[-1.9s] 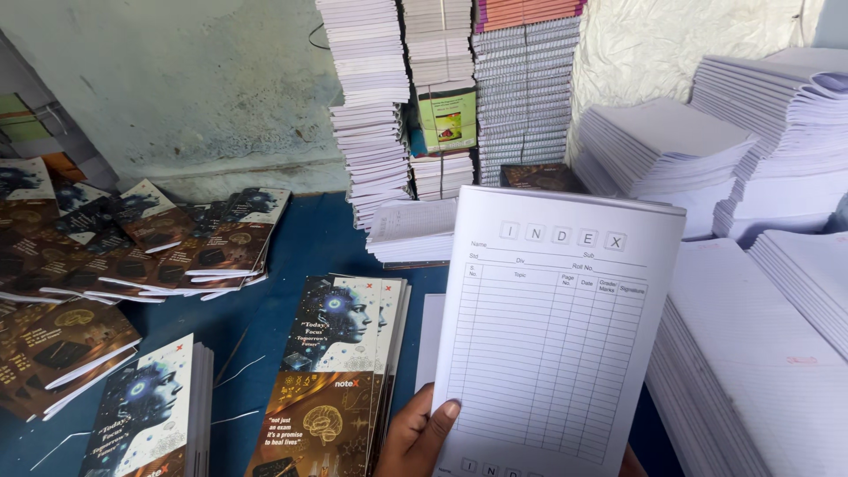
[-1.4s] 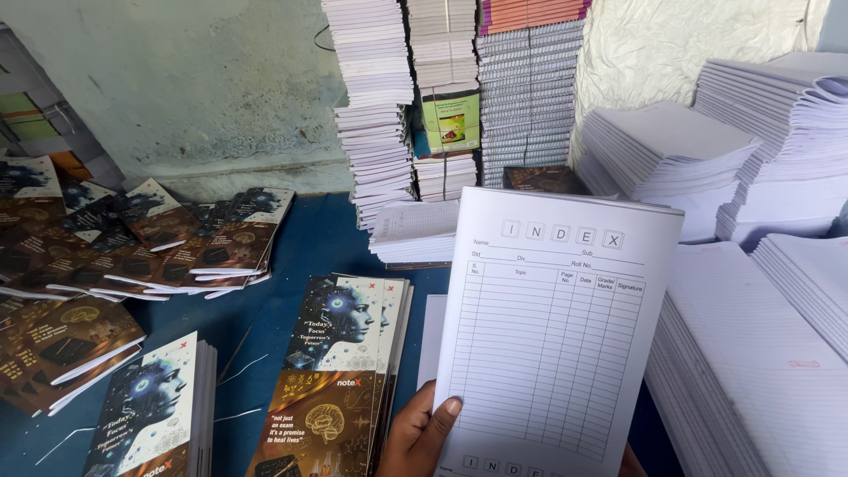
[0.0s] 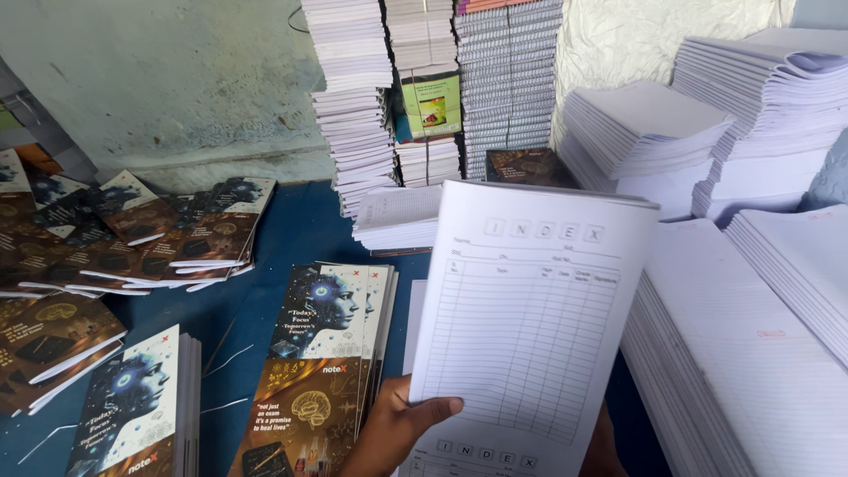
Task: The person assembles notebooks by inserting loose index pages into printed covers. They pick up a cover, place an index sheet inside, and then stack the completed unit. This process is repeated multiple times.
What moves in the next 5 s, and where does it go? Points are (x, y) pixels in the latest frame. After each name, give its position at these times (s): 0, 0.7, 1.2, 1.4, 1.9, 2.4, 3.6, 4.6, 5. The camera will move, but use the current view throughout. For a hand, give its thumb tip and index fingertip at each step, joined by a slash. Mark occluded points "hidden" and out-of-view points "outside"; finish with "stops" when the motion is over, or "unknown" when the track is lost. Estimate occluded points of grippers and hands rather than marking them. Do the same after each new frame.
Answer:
index page bundle: (507, 417) (472, 396) (476, 396) (480, 403) (492, 400) (513, 392) (510, 395) (562, 394) (555, 381)
printed noteX notebook cover: (310, 371) (310, 371) (310, 371) (310, 371) (310, 371) (308, 378) (335, 376) (482, 369) (460, 391)
left hand: (458, 403)/(461, 395) (431, 377)/(433, 372) (433, 377)/(436, 371) (440, 383)/(442, 370) (450, 377)/(453, 367) (366, 405)/(323, 377) (346, 394)/(344, 400) outside (401, 385)/(369, 372)
right hand: (563, 392)/(573, 358) (514, 413)/(508, 413) (503, 428)/(502, 417) (512, 419)/(507, 413) (523, 410)/(518, 404) (543, 404)/(539, 402) (537, 405)/(539, 397) (548, 395)/(548, 385) (536, 412)/(527, 404)

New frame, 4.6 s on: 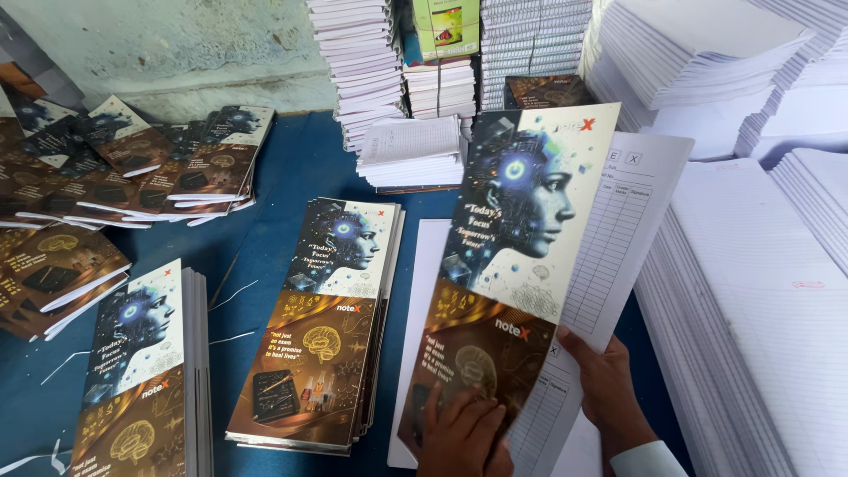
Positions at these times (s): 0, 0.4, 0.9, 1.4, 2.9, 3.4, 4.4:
index page bundle: (576, 331) (570, 319) (559, 323) (625, 241) hidden hidden hidden
printed noteX notebook cover: (497, 305) (472, 326) (451, 311) (486, 348) (499, 343) (501, 344) (475, 330)
left hand: (501, 437)/(496, 411) (412, 319)/(379, 306) (364, 276)/(389, 275) (398, 296)/(416, 304) (410, 298)/(434, 303) (410, 297)/(433, 303) (406, 294)/(416, 294)
right hand: (563, 332)/(562, 323) (548, 348)/(539, 340) (541, 352)/(535, 349) (569, 341)/(559, 331) (542, 369)/(534, 365) (543, 372)/(537, 358) (535, 366)/(523, 357)

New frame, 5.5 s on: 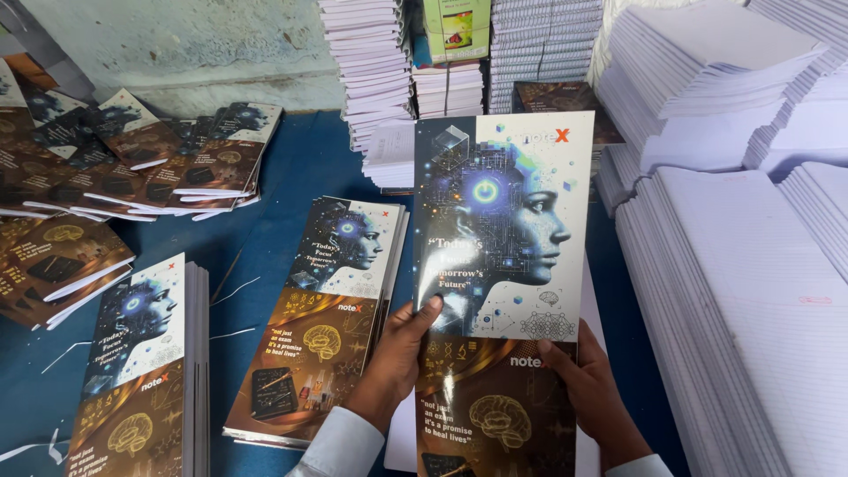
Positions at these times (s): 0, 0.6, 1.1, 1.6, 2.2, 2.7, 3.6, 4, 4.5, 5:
printed noteX notebook cover: (498, 331) (496, 330) (455, 328) (261, 307) (137, 359) (139, 391) (158, 386) (162, 385) (148, 379) (148, 379)
left hand: (437, 299)/(446, 304) (445, 384)/(444, 350) (401, 388)/(402, 350) (205, 359)/(210, 330) (80, 400)/(91, 374) (90, 419)/(96, 398) (114, 418)/(89, 394) (123, 417)/(105, 392) (144, 374)/(125, 346) (303, 312)/(297, 291)
right hand: (543, 340)/(542, 319) (549, 342)/(543, 319) (508, 336)/(504, 327) (462, 343)/(473, 340) (465, 378)/(478, 361) (475, 389)/(496, 370) (481, 399)/(500, 380) (482, 398)/(501, 382) (470, 408)/(484, 391) (435, 432)/(451, 405)

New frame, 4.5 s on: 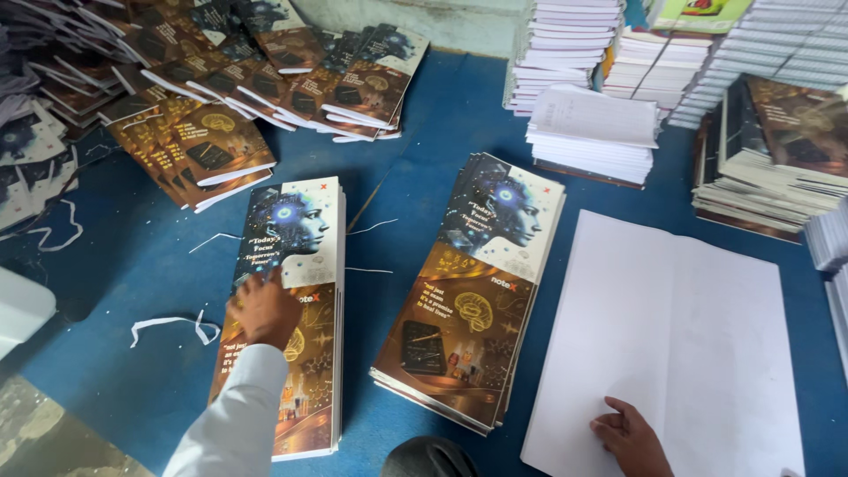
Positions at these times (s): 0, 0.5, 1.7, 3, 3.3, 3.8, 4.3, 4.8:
large white index sheet: (666, 351) (666, 351) (685, 365) (687, 368) (684, 369) (688, 372) (674, 364) (672, 362)
left hand: (291, 297)/(277, 265) (478, 285)/(471, 259) (566, 386)/(558, 359) (565, 386)/(564, 373) (563, 388)/(564, 378) (574, 371)/(552, 373) (566, 391)/(567, 389) (556, 388)/(559, 386)
right hand: (596, 421)/(608, 405) (572, 441)/(588, 416) (574, 465)/(577, 440) (589, 459)/(587, 465) (585, 458)/(595, 471) (604, 446)/(608, 465) (687, 459)/(694, 449) outside

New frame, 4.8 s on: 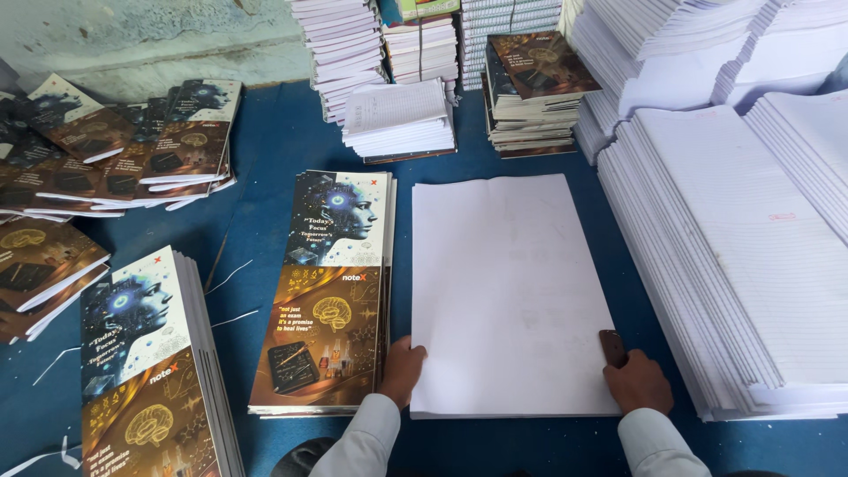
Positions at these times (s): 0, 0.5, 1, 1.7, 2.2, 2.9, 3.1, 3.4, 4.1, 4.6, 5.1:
large white index sheet: (507, 289) (495, 290) (493, 289) (492, 293) (486, 298) (486, 300) (486, 299) (487, 299) (489, 300) (476, 302) (477, 299)
folded bundle of ruled pages: (749, 229) (749, 229) (749, 229) (747, 228) (727, 235) (727, 244) (728, 242) (730, 244) (715, 231) (567, 260) (539, 292)
left hand: (424, 351)/(429, 348) (401, 353)/(407, 343) (411, 352)/(410, 344) (430, 342)/(428, 319) (437, 337)/(433, 312) (447, 346)/(452, 322) (452, 346)/(455, 322) stops
right hand: (607, 371)/(625, 366) (610, 372)/(630, 368) (615, 309)/(637, 289) (739, 293)/(756, 280) (721, 273)/(760, 274) (742, 285)/(822, 287) (744, 288)/(803, 300) (747, 288)/(799, 296) (761, 248)/(762, 231) (597, 272)/(598, 256) (562, 300)/(566, 283)

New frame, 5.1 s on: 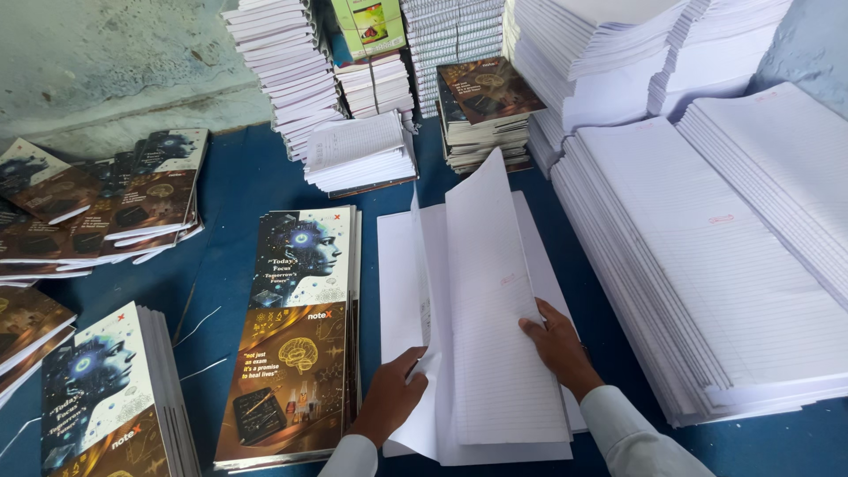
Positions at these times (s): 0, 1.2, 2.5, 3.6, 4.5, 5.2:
large white index sheet: (440, 329) (475, 323) (483, 310) (460, 277) (493, 331) (494, 329)
folded bundle of ruled pages: (501, 315) (521, 320) hidden hidden hidden hidden
left hand: (420, 377)/(425, 351) (497, 382)/(498, 360) (424, 329)/(432, 327) (409, 262)/(413, 253) (447, 315)/(453, 301) (445, 292)/(452, 288)
right hand: (523, 322)/(528, 304) (521, 335)/(524, 325) (516, 332)/(516, 318) (510, 318)/(497, 307) (532, 303)/(519, 315) (535, 302)/(521, 308)

